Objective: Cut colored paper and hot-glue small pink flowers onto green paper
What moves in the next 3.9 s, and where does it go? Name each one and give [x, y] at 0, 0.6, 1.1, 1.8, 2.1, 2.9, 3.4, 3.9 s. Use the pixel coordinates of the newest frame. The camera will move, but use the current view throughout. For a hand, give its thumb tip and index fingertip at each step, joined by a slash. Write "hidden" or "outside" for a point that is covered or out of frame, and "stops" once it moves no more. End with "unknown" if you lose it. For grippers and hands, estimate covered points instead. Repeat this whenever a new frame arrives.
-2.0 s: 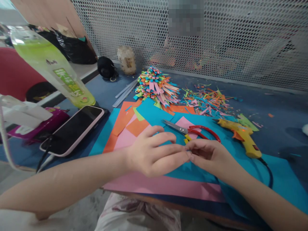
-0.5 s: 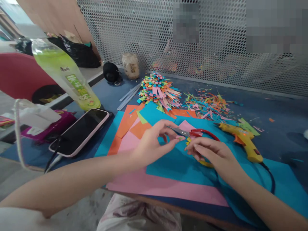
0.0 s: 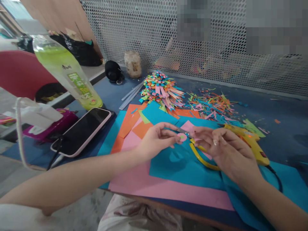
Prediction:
small round pink paper flower: [182, 137] [171, 122] [185, 145] [192, 147] [197, 138] [190, 149] [189, 148] [186, 149]
blue paper scrap: [155, 114] [155, 114] [155, 114] [155, 114] [155, 114] [155, 114] [143, 115] [143, 114]
left hand: [186, 138]/[178, 131] [173, 122]/[167, 120] [186, 146]/[180, 138] [183, 146]/[182, 137] [166, 121]/[165, 114] [166, 130]/[174, 119] [162, 136]/[172, 116] [161, 135]/[173, 118]
right hand: [214, 136]/[214, 145] outside [187, 160]/[191, 154] [189, 149]/[194, 151] [195, 140]/[201, 144] [192, 151]/[189, 151] [193, 149]/[190, 149] [195, 151]/[184, 150]

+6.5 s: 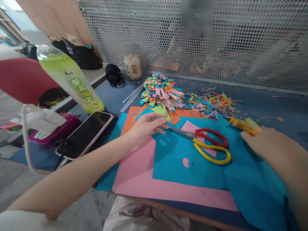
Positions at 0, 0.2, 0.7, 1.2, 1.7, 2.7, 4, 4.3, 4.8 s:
yellow hot glue gun: [248, 127] [256, 116] [221, 118] [218, 120] [215, 122] [212, 124] [214, 124] [240, 120] [239, 131]
left hand: [167, 120]/[167, 117] [172, 123]/[167, 117] [175, 130]/[172, 123] [175, 134]/[174, 128] [177, 136]/[175, 131] [177, 135]/[175, 132] [175, 131]/[172, 127] stops
right hand: [240, 129]/[251, 136] [246, 122]/[269, 122] [215, 130]/[229, 123] [210, 132]/[226, 130] [209, 130]/[222, 129] [206, 132]/[222, 137] [208, 135]/[222, 128] [235, 126]/[254, 122] [195, 171]/[187, 154]

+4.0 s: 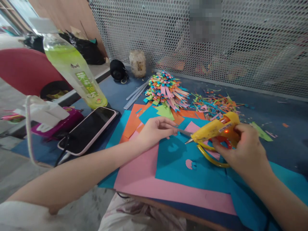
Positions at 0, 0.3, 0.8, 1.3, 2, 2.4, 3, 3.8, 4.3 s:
yellow hot glue gun: [221, 127] [246, 124] [249, 135] stops
small round pink paper flower: [190, 164] [190, 164] [190, 164] [189, 158] [193, 154] [193, 160] [195, 150] [195, 156] [193, 158]
tiny blue paper piece: [179, 133] [179, 133] [180, 135] [180, 135] [187, 145] [191, 159] [191, 150] [187, 144] [192, 151]
left hand: [180, 131]/[177, 127] [181, 131]/[177, 127] [180, 132]/[177, 128] [181, 132]/[178, 129] [187, 143]/[185, 137] [193, 157]/[192, 149] [195, 147]/[190, 141] [191, 143]/[186, 136] [193, 152]/[189, 143]
right hand: [213, 137]/[228, 131] [239, 130]/[259, 126] [198, 173]/[191, 156] [199, 165]/[188, 161] [201, 152]/[191, 149] [200, 155]/[194, 148] [199, 154]/[197, 152] [199, 157]/[200, 160] [197, 158]/[198, 163]

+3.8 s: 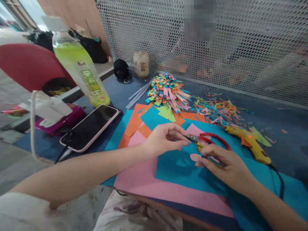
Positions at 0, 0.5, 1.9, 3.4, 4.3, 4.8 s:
tiny blue paper piece: [188, 146] [193, 152] hidden hidden hidden hidden
blue paper scrap: [153, 118] [153, 118] [153, 118] [153, 118] [153, 118] [146, 116]
left hand: [192, 145]/[187, 137] [194, 153]/[189, 145] [194, 150]/[195, 144] [192, 153]/[195, 146] [168, 120]/[170, 117] [166, 134]/[152, 113]

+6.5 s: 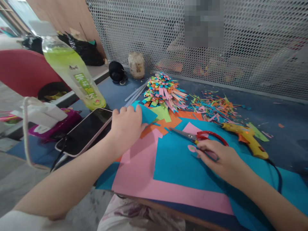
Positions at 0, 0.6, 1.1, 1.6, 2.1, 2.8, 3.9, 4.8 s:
red and yellow handled scissors: [199, 138] [198, 139] [206, 129] stops
small round pink paper flower: [192, 148] [201, 137] [211, 127] [205, 132] [202, 135] [193, 149] [213, 131] [208, 133]
blue paper scrap: [146, 114] [137, 114] [128, 116] stops
green paper piece: [162, 114] [162, 114] [158, 114] [161, 111] [157, 104] [150, 112] [149, 112] [158, 114]
notched pink paper scrap: [192, 130] [192, 130] [192, 130] [192, 130] [192, 130] [192, 134] [184, 119] [175, 128]
left hand: [146, 121]/[138, 110] [159, 131]/[160, 121] [155, 126]/[151, 122] [151, 115]/[154, 111] [147, 107]/[148, 105] [169, 132]/[173, 119] [170, 122]/[173, 113] [159, 113]/[166, 102]
right hand: [198, 150]/[196, 151] [203, 139]/[204, 141] [212, 129]/[214, 131] [207, 134]/[208, 136] [204, 137]/[205, 138] [198, 150]/[188, 146] [216, 134]/[215, 135] [212, 136]/[211, 137]

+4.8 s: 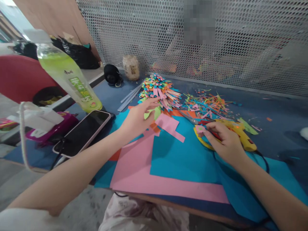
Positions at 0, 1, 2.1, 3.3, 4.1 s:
yellow hot glue gun: [240, 133] [240, 133] [240, 133] [232, 125] [246, 115]
small round pink paper flower: [200, 129] [226, 113] [177, 155] [182, 144] [182, 144]
left hand: [153, 112]/[160, 101] [149, 117]/[158, 111] [153, 121]/[157, 122] [143, 127]/[151, 120] [141, 129]/[148, 126]
right hand: [203, 131]/[203, 132] [230, 115]/[228, 116] [187, 153]/[185, 156] [247, 128]/[245, 124] [252, 129]/[257, 118]

